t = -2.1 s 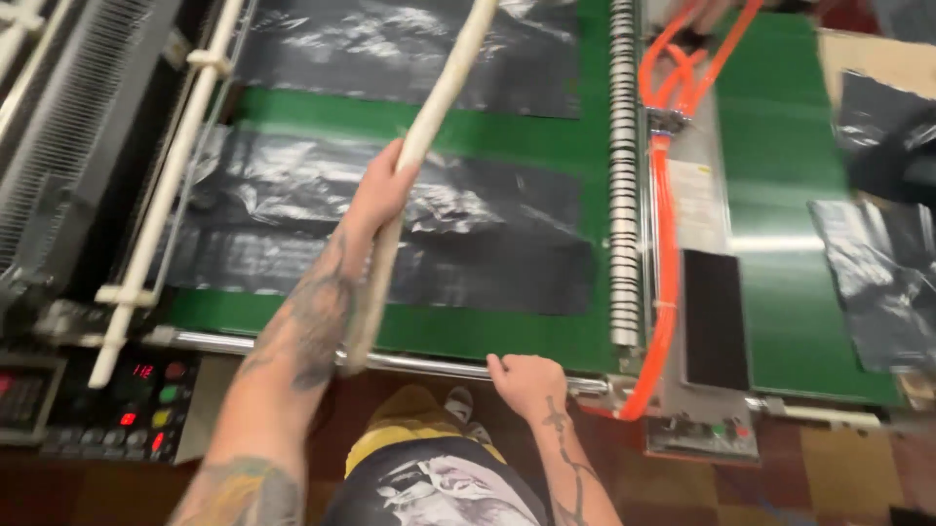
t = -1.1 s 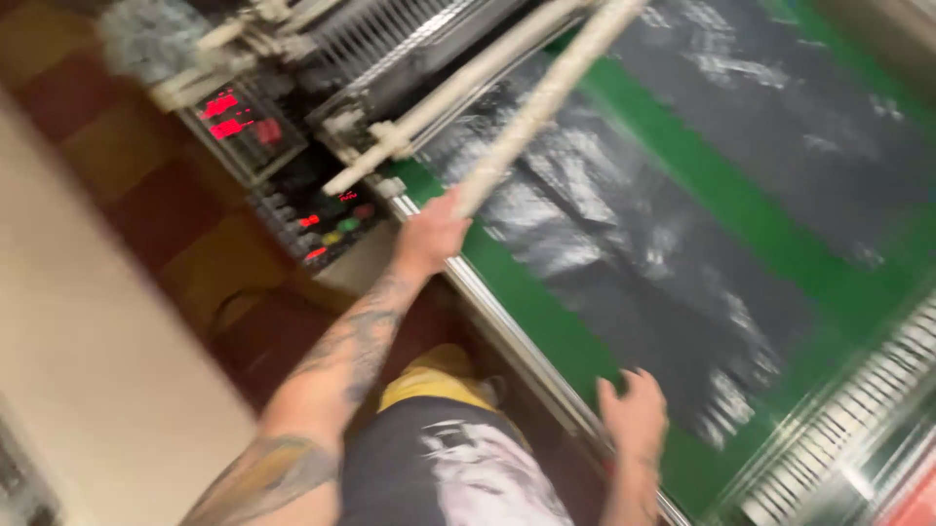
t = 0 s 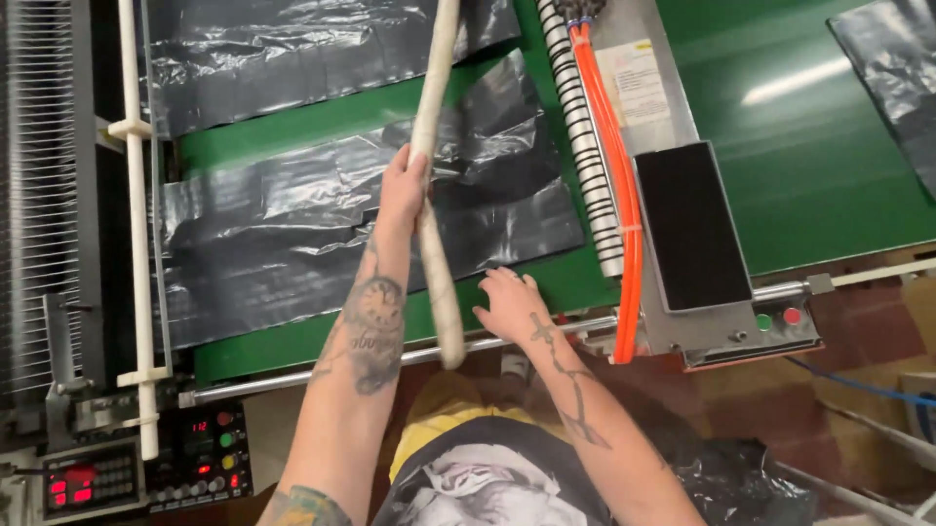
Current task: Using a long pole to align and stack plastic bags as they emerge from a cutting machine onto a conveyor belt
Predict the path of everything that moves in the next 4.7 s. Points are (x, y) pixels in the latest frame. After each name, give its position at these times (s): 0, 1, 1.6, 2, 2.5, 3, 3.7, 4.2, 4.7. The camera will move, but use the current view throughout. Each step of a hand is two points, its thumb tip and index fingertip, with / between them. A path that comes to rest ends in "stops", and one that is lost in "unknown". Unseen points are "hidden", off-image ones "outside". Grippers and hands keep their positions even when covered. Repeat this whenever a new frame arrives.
long white wrapped pole: (418, 168) (188, 246) (461, 144) (440, 132) (271, 314) (313, 211) (430, 178) (400, 211) (376, 237)
black smartphone: (692, 226) (692, 226) (692, 226) (692, 226) (692, 226) (668, 175) (658, 163) (667, 171) (638, 153)
left hand: (425, 155)/(412, 144) (223, 273)/(179, 258) (470, 156)/(449, 130) (446, 133)/(448, 133) (279, 302)/(237, 297) (353, 170)/(332, 159) (438, 150)/(433, 138) unknown
right hand: (476, 307)/(482, 286) (478, 299)/(490, 279) (471, 357)/(481, 348) (625, 325)/(679, 304) (647, 295)/(695, 196) (679, 197)/(678, 172) (673, 187)/(658, 166) (720, 194)/(727, 150) (640, 242)/(662, 206)

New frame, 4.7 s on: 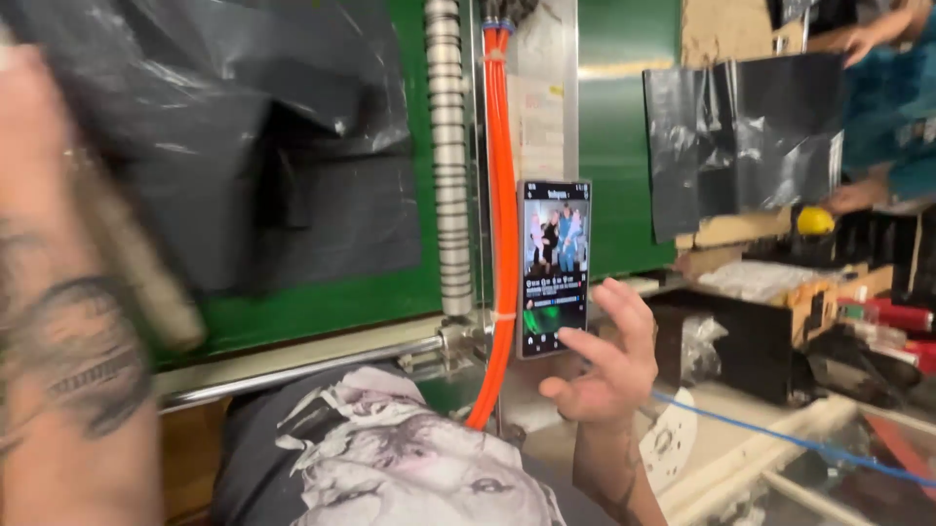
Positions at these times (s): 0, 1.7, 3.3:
long white wrapped pole: (102, 205) (46, 133) (22, 268)
left hand: (28, 55)/(30, 90) (42, 68)/outside (117, 69)/(34, 24)
right hand: (548, 392)/(563, 333) (510, 413)/(537, 430) (492, 405)/(587, 324)

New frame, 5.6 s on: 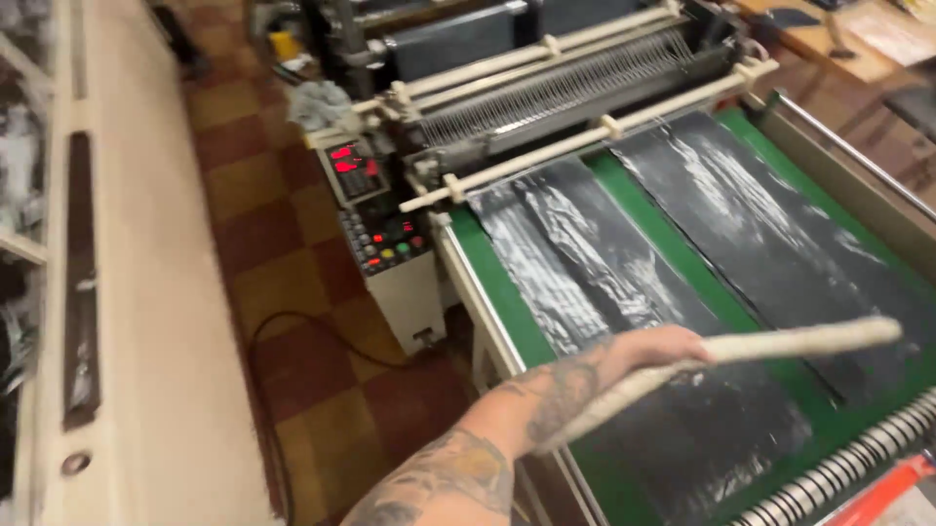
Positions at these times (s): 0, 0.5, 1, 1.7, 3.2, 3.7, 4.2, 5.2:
long white wrapped pole: (709, 352) (497, 263) (527, 276) (684, 315) (732, 356) (654, 262) (601, 188) (594, 223)
left hand: (715, 361)/(708, 350) (520, 258)/(516, 222) (585, 262)/(596, 254) (708, 309)/(707, 315) (508, 267)/(494, 269) (504, 259)/(515, 260) (502, 262)/(498, 273) (526, 274)/(536, 272)

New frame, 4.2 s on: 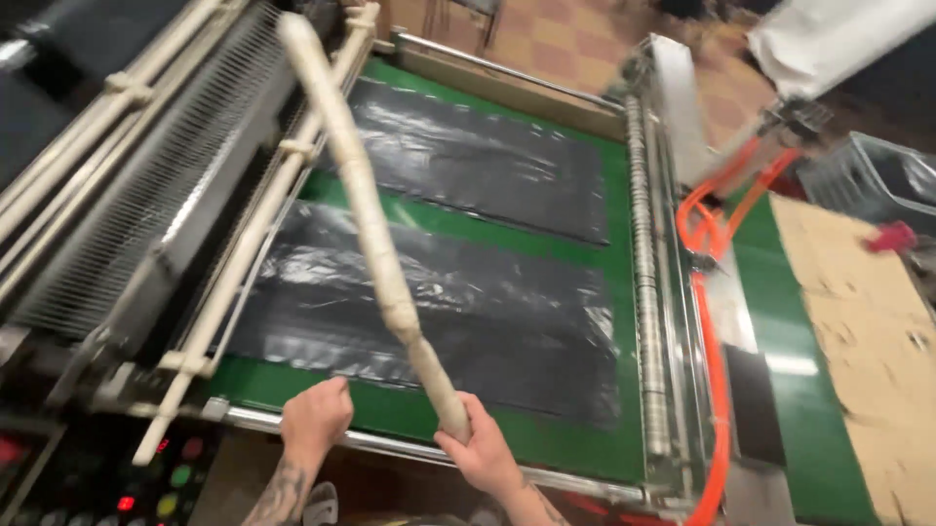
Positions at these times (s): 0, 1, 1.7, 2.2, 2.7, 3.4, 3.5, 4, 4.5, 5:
long white wrapped pole: (379, 256) (421, 306) (393, 301) (419, 259) (552, 277) (576, 355) (567, 361) (555, 334) (400, 288) (568, 305)
left hand: (337, 397)/(342, 408) (403, 411)/(400, 389) (443, 386)/(436, 362) unknown
right hand: (440, 439)/(445, 408) (449, 427)/(461, 365) (409, 376)/(421, 319) (426, 298)/(425, 279) (536, 283)/(550, 276) (580, 367)/(562, 364) (567, 390)/(554, 383) (556, 360)/(551, 348) (396, 299)/(414, 263) (553, 306)/(566, 298)

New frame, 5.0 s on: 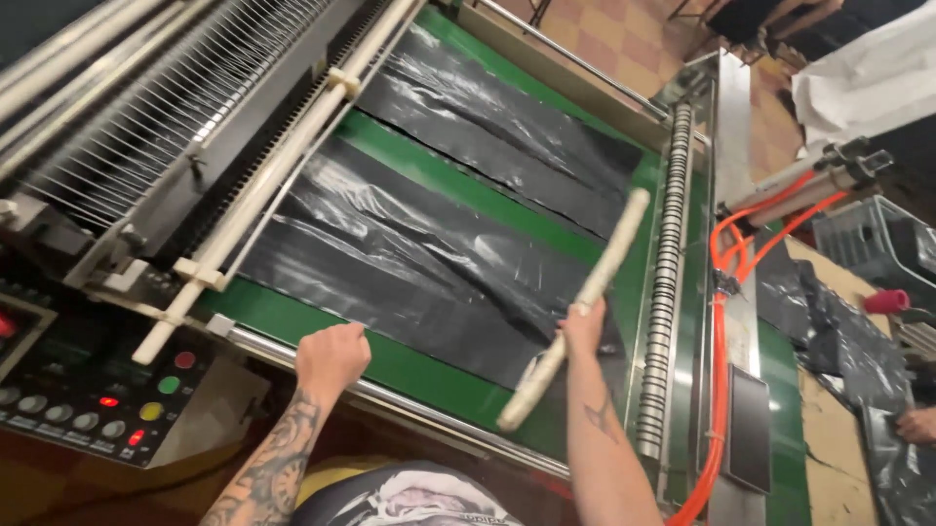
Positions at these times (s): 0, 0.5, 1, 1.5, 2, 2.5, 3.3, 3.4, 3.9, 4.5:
long white wrapped pole: (584, 304) (553, 264) (449, 233) (500, 260) (581, 295) (470, 237) (561, 293) (582, 310) (584, 253) (417, 212)
right hand: (570, 302)/(583, 297) (535, 314)/(570, 290) (457, 317)/(477, 263) (494, 272)/(514, 257) (569, 312)/(594, 296) (486, 330)/(499, 282) (549, 294)/(570, 288) (571, 310)/(594, 306) (574, 280)/(595, 262) (426, 246)/(439, 215)

